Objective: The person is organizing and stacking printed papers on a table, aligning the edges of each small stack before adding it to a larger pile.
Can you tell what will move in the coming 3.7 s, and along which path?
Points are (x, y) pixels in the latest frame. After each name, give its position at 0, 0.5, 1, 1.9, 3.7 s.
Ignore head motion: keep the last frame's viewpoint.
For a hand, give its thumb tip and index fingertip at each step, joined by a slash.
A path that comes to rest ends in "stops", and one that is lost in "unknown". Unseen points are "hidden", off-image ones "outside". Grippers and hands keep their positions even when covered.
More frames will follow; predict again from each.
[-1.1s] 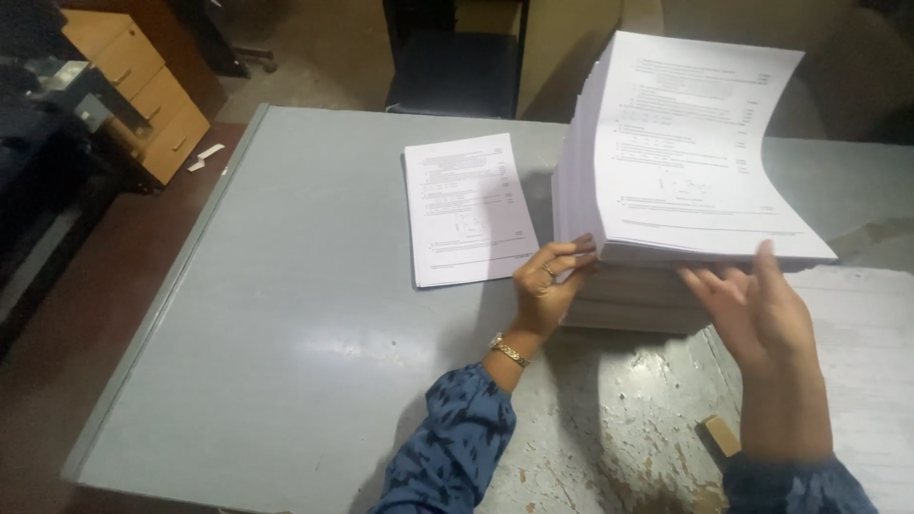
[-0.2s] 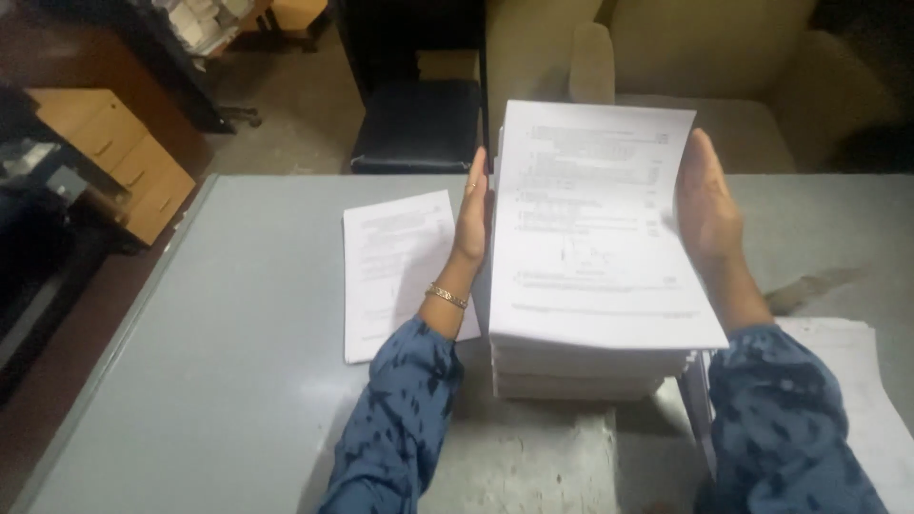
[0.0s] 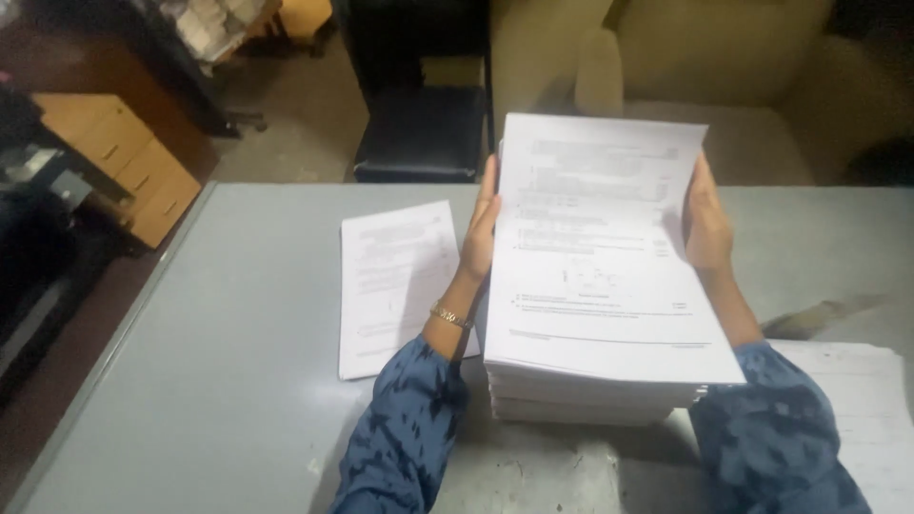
curled sheaf of printed papers: (600, 248) (604, 251) (589, 270) (594, 273) (595, 254)
left hand: (500, 198)/(493, 157) (513, 205)/(499, 162) (481, 386)/(465, 301) (534, 388)/(486, 322) (380, 348)/(337, 345)
right hand: (707, 193)/(695, 153) (698, 172)/(680, 133) (770, 371)/(753, 294) (646, 393)/(709, 339) outside/(853, 452)

